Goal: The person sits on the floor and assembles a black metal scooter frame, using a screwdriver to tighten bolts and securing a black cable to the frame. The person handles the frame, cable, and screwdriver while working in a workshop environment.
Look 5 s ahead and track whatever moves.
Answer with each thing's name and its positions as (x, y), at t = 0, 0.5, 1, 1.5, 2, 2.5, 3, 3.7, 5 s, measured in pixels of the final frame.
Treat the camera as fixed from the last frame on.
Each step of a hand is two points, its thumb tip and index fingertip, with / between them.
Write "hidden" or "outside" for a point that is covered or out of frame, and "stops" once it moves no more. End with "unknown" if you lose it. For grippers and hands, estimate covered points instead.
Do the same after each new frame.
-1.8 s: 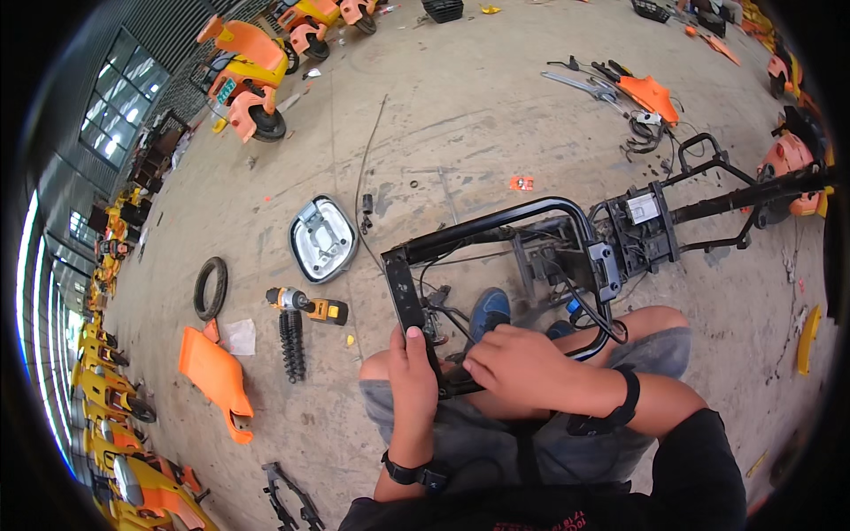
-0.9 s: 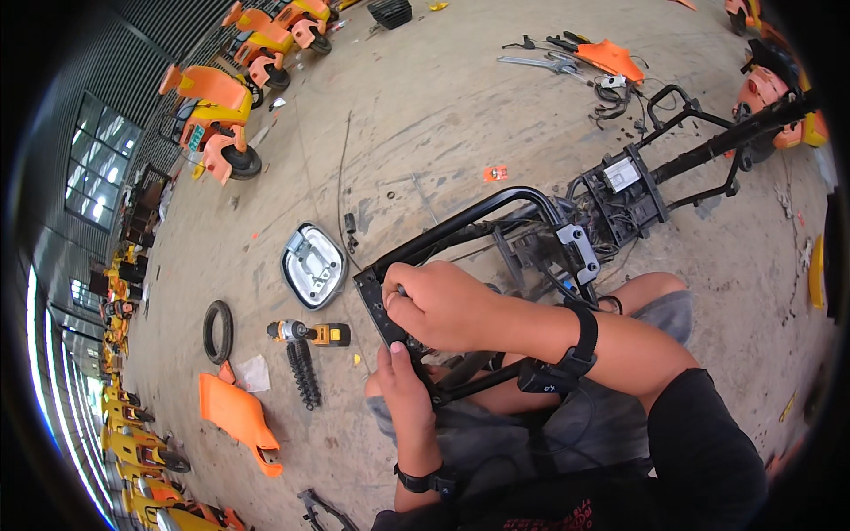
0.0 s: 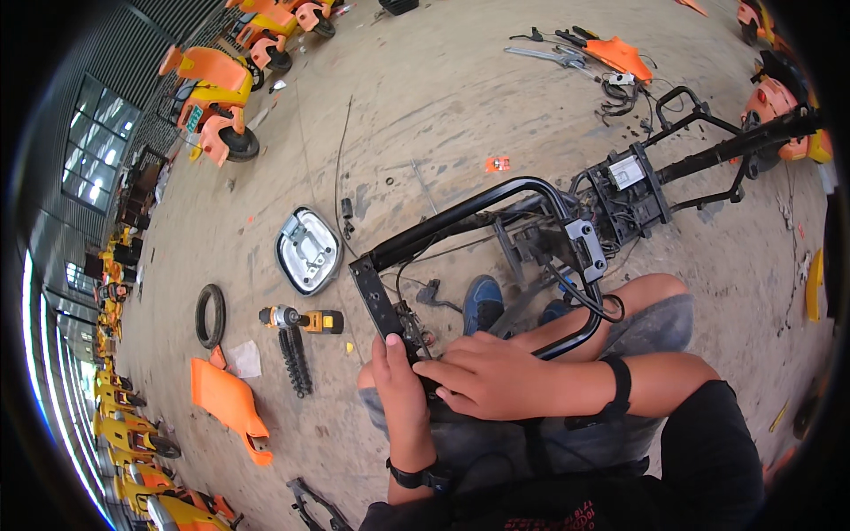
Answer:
small metal wrench: (426, 353) (435, 350) (459, 286) (380, 275) (371, 271) (352, 261) (354, 307) (437, 358) (446, 305)
right hand: (441, 397)/(420, 365) (471, 391)/(438, 364) (433, 303)/(439, 292) (360, 288)/(382, 286) (354, 282)/(379, 279) (342, 272)/(361, 270) (344, 325)/(364, 311) (463, 401)/(456, 386) (426, 315)/(433, 316)

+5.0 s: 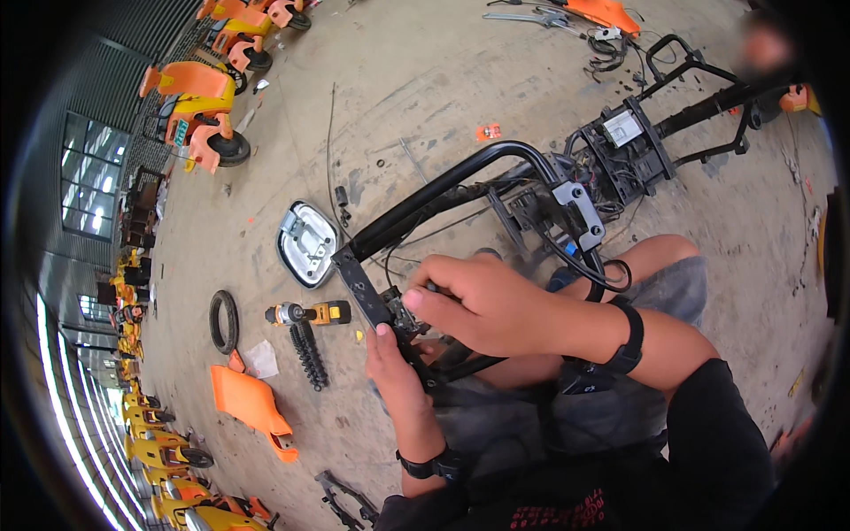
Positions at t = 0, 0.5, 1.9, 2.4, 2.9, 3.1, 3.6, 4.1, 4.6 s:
small metal wrench: (429, 291) hidden hidden hidden (367, 299) (390, 313) (448, 346) (434, 352) (428, 364)
right hand: (406, 304)/(419, 303) (360, 269)/(386, 279) (361, 233)/(377, 254) (361, 262)/(378, 278) (358, 307)/(369, 306) (432, 391)/(418, 374) (474, 389)/(457, 365) (458, 403)/(451, 388) (456, 417)/(445, 403)

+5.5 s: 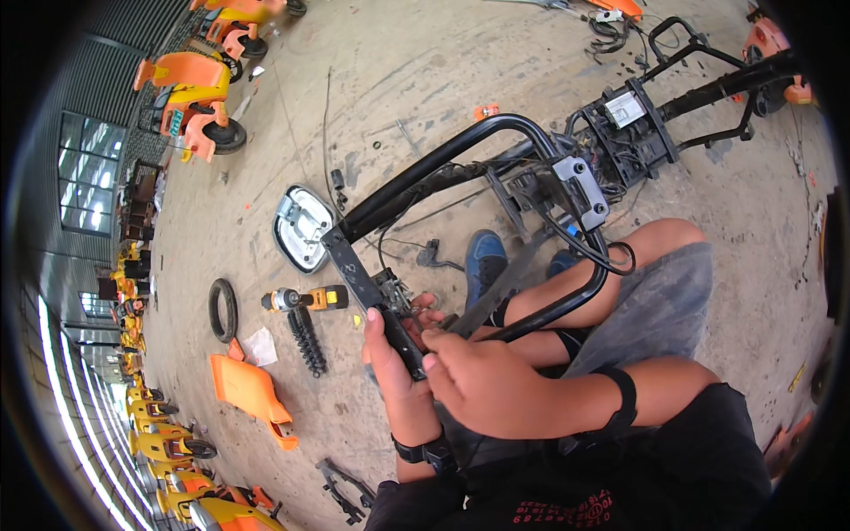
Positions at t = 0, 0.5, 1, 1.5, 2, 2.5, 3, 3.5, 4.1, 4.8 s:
small metal wrench: (416, 332) (413, 336) (411, 339) (413, 335) (430, 327) (423, 314) (421, 325) (419, 335) (447, 315) (414, 325)
left hand: (364, 311)/(406, 300) (358, 315)/(409, 302) (365, 315)/(407, 312) (356, 304)/(397, 299) (354, 303)/(385, 291) (354, 304)/(389, 294) stops
right hand: (427, 369)/(430, 338) (386, 354)/(408, 343) (422, 396)/(424, 355) (426, 392)/(422, 350) (469, 376)/(449, 343) (449, 358)/(441, 324) (401, 370)/(407, 334) (443, 393)/(430, 351) (488, 367)/(469, 328) (441, 383)/(427, 342)

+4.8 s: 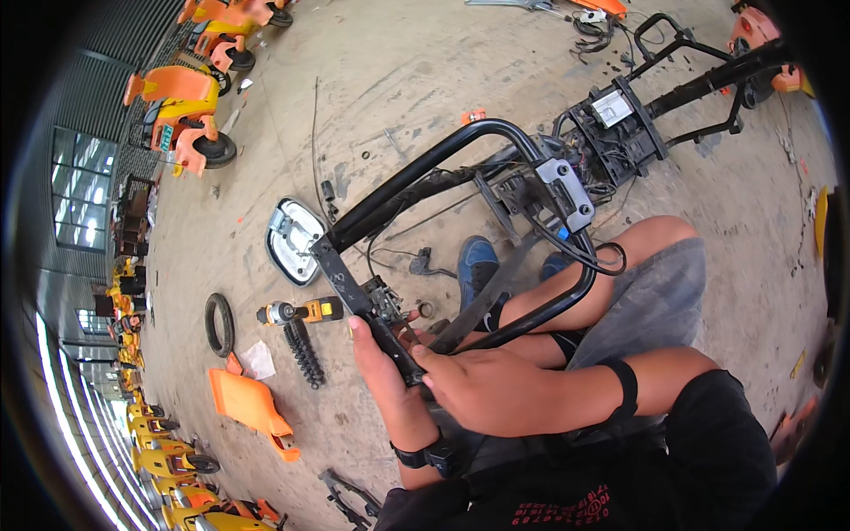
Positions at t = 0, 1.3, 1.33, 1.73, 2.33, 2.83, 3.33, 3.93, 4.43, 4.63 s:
small metal wrench: (408, 335) (428, 338) (427, 337) (418, 329) (399, 340) (420, 340) (439, 333) (408, 347) (420, 346) (428, 345)
right hand: (437, 391)/(421, 352) (464, 383)/(454, 351) (461, 380)/(453, 349) (449, 377)/(445, 338) (410, 397)/(412, 359) (467, 391)/(445, 352) (473, 367)/(463, 337) (426, 403)/(423, 365) (458, 400)/(442, 361) (462, 391)/(451, 350)

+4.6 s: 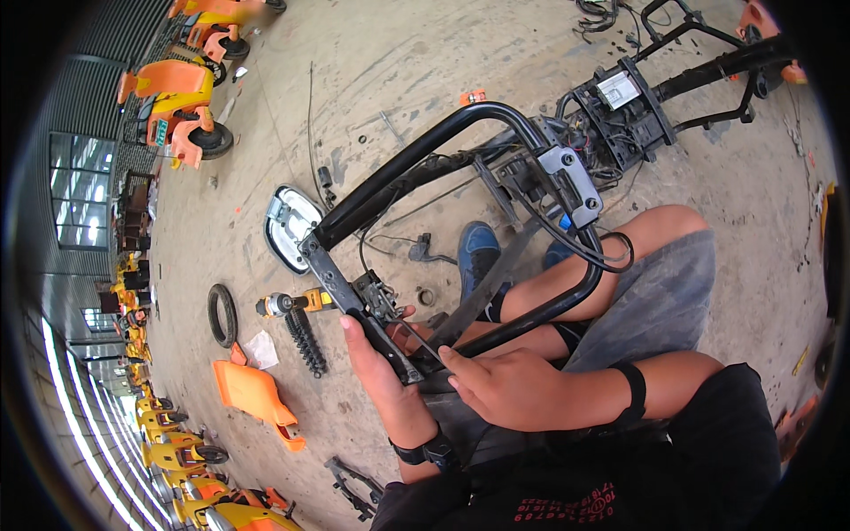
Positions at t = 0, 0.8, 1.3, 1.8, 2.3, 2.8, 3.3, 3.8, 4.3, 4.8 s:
small metal wrench: (424, 342) (429, 334) (430, 322) (425, 331) (421, 338) (435, 336) (410, 339) (394, 339) (424, 345) (417, 381)
left hand: (337, 319)/(375, 299) (339, 318)/(375, 297) (340, 316)/(375, 300) (347, 326)/(382, 310) (343, 319)/(383, 304) (343, 316)/(374, 294) (340, 315)/(381, 301) (352, 326)/(385, 313) (345, 317)/(383, 302) (413, 391)/(370, 359)
right hand: (460, 389)/(448, 348) (464, 367)/(451, 340) (460, 364)/(450, 334) (392, 389)/(407, 358) (479, 388)/(450, 350) (469, 370)/(462, 341) (440, 384)/(432, 357) (389, 384)/(399, 374) (467, 397)/(439, 366) (465, 395)/(447, 379)

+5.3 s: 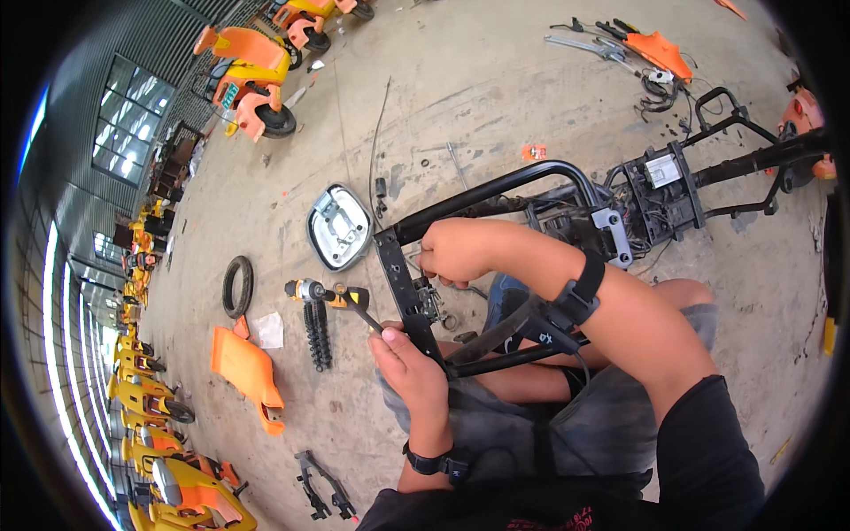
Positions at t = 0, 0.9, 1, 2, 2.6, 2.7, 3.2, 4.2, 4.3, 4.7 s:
black metal scooter frame: (591, 203) (601, 219) (598, 220) (601, 223) (605, 233) (602, 237) (609, 262) (634, 220) (637, 210) (641, 194)
small metal wrench: (363, 315) (367, 323) (365, 325) (367, 325) (407, 335) (397, 319) (421, 335) (407, 317) (409, 318) (432, 325)
left hand: (386, 329)/(403, 333) (393, 342)/(405, 340) (393, 343)/(405, 341) (395, 345)/(404, 340) (415, 327)/(407, 316) (415, 327)/(406, 316) (427, 340)/(377, 324) (415, 300)/(407, 293) (409, 300)/(405, 293) (411, 305)/(413, 294)
right hand: (420, 261)/(447, 274) (424, 302)/(436, 298) (426, 304)/(436, 299) (422, 303)/(430, 299) (393, 316)/(391, 323) (391, 329)/(393, 331) (401, 350)/(408, 343) (391, 321)/(400, 310) (393, 321)/(400, 310) (414, 326)/(423, 319)

